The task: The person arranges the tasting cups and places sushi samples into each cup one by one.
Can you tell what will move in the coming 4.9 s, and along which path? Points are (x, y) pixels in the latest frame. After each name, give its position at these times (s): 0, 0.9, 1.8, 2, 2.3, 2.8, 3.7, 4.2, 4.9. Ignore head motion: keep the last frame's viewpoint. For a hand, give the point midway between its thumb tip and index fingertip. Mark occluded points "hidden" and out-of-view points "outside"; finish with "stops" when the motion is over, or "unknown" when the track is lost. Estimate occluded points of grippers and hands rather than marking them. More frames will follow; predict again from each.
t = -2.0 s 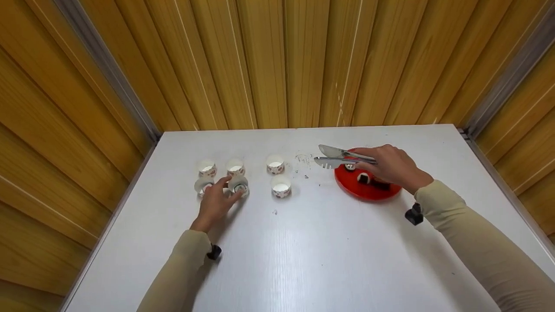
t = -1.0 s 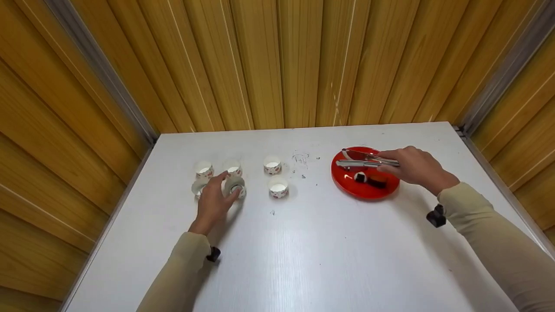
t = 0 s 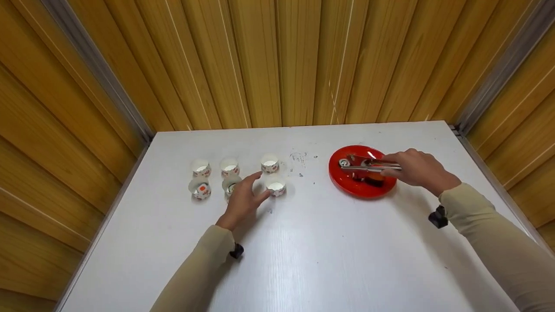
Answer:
metal tongs: (371, 166) (373, 168) (373, 167) (373, 167) (373, 167) (374, 167) (374, 165) (372, 162) (365, 155)
black and white sushi piece: (357, 176) (357, 176) (357, 176) (357, 176) (357, 176) (358, 174) (357, 172) (355, 168) (347, 161)
right hand: (386, 173) (389, 176) (389, 176) (389, 176) (389, 175) (389, 175) (389, 174) (389, 170) (380, 163)

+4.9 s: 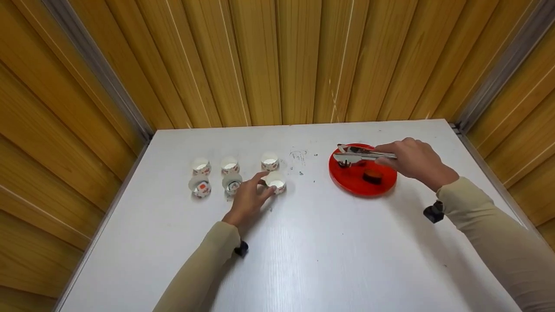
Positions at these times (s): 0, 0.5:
metal tongs: (365, 153) (346, 153)
black and white sushi piece: (347, 159) (328, 160)
right hand: (380, 161) (360, 159)

